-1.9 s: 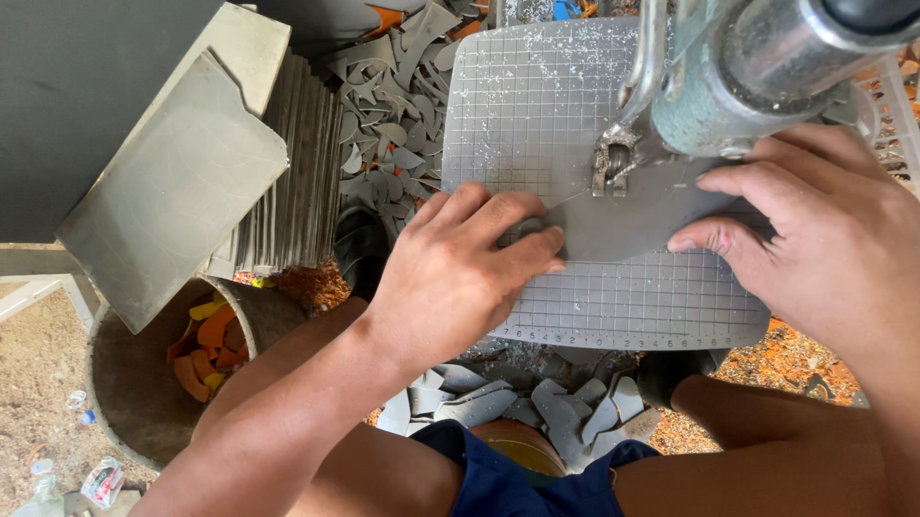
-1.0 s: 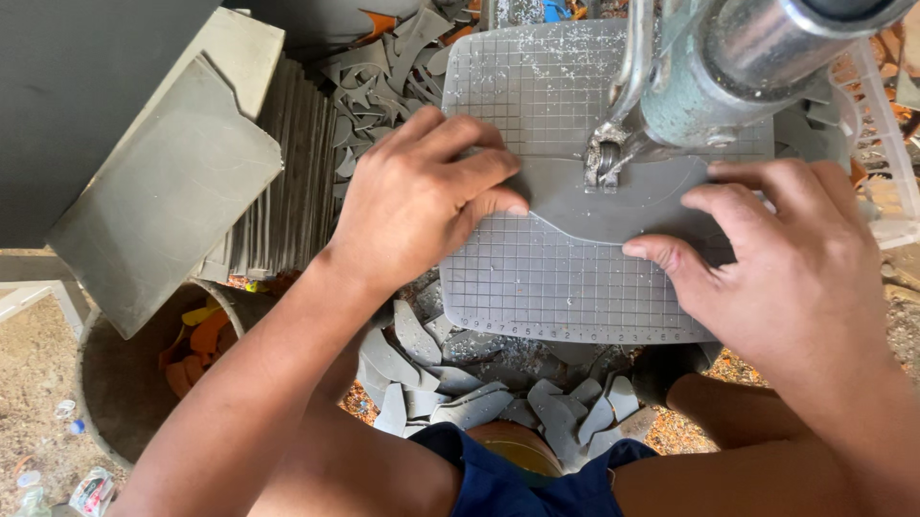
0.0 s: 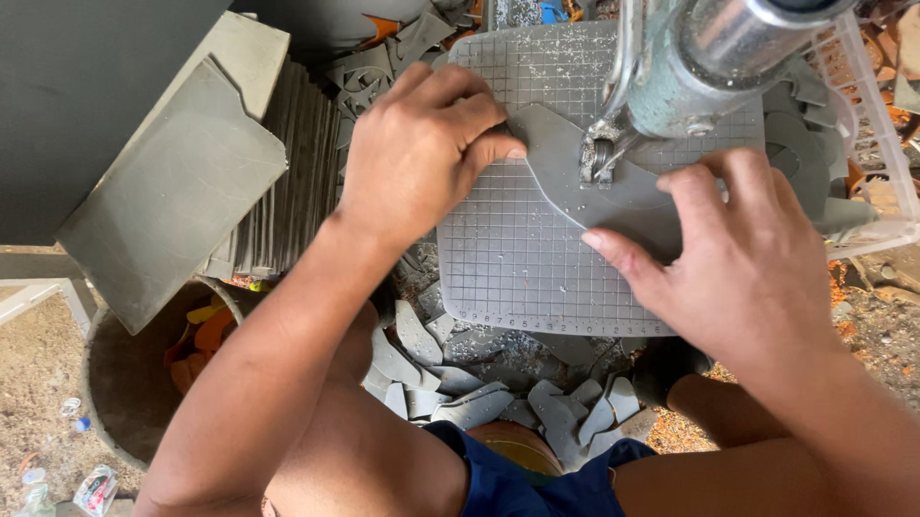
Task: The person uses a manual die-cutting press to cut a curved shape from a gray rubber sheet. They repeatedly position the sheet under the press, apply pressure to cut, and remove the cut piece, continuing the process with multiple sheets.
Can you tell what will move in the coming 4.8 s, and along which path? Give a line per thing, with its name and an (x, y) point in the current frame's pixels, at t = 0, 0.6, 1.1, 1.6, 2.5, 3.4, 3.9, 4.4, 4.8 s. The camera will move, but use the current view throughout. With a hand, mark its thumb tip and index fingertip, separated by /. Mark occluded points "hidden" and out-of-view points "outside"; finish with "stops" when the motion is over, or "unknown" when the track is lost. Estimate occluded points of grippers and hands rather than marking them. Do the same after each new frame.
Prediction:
curved gray rubber piece: (604, 194) (605, 186) (602, 183) (602, 174) (598, 173) (606, 167) (604, 162) (604, 150) (605, 145)
left hand: (524, 148)/(497, 120) (573, 254)/(532, 165) (573, 234)/(539, 144) (572, 211)/(543, 122) (557, 174)/(563, 89) (618, 245)/(550, 201) (593, 239)/(548, 178) (585, 235)/(549, 162) (581, 227)/(548, 157)
right hand: (604, 253)/(673, 190) (668, 280)/(674, 236) (636, 284)/(657, 238) (607, 283)/(639, 233) (565, 262)/(616, 223) (630, 237)/(643, 157) (618, 234)/(643, 169) (619, 225)/(638, 169) (631, 214)/(632, 165)

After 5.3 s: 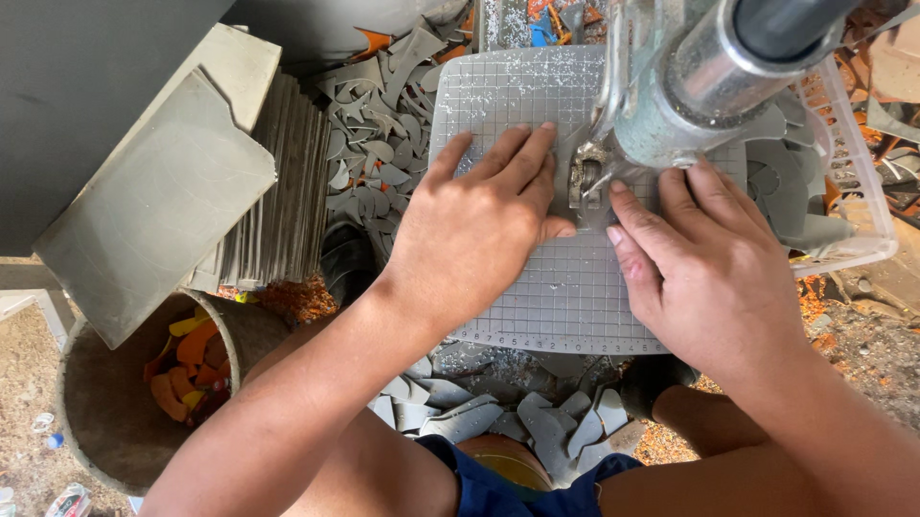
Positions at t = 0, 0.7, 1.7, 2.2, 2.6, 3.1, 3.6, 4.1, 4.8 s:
curved gray rubber piece: (592, 162) (593, 154) (592, 150) (594, 141) (638, 97) hidden hidden hidden hidden
curved gray rubber piece: hidden hidden hidden hidden (564, 370) (564, 370) (539, 355) (493, 453) (609, 261)
left hand: (564, 240)/(539, 169) (561, 219)/(547, 141) (561, 198)/(552, 122) (556, 199)/(553, 117) (539, 131)/(529, 67) (474, 159)/(453, 102) (467, 158)/(453, 113) (465, 161)/(452, 115) (536, 325)/(527, 255)
right hand: (614, 235)/(617, 187) (614, 237)/(619, 184) (612, 242)/(619, 188) (614, 240)/(623, 191) (717, 142)/(734, 109) (757, 261)/(758, 237) (546, 364)/(568, 329) (561, 418)/(556, 408) (668, 315)/(663, 251)

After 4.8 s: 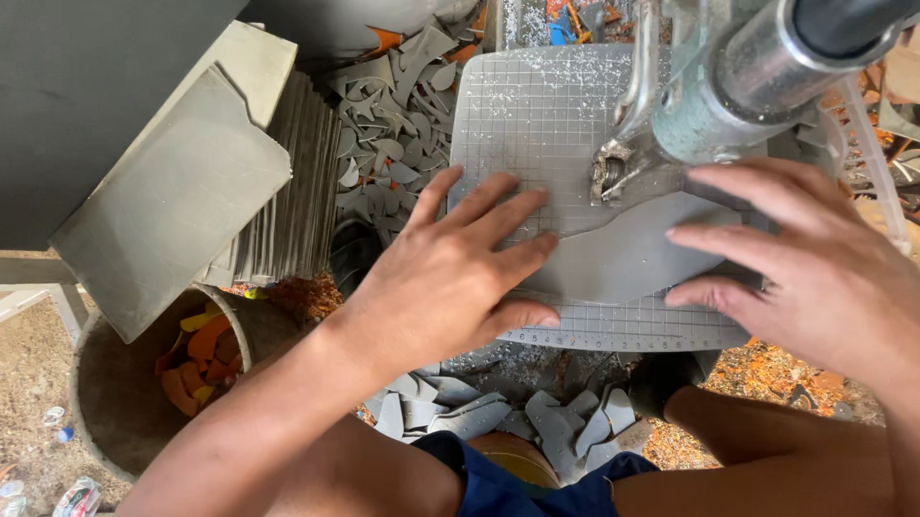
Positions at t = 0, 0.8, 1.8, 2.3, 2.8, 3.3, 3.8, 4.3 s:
curved gray rubber piece: (632, 251) (637, 209) (625, 205) (620, 204) (612, 203) (614, 196) (606, 192) (601, 186)
left hand: (551, 320)/(542, 249) (558, 277)/(552, 234) (535, 241)/(535, 203) (530, 222)/(525, 172) (528, 192)/(511, 143) (538, 217)/(514, 189) (577, 283)/(543, 199) (573, 262)/(543, 170)
right hand: (684, 311)/(679, 246) (698, 240)/(688, 189) (657, 251)/(675, 206) (644, 261)/(674, 218) (616, 270)/(667, 225) (645, 293)/(660, 229) (669, 290)/(662, 237) (652, 291)/(657, 234)

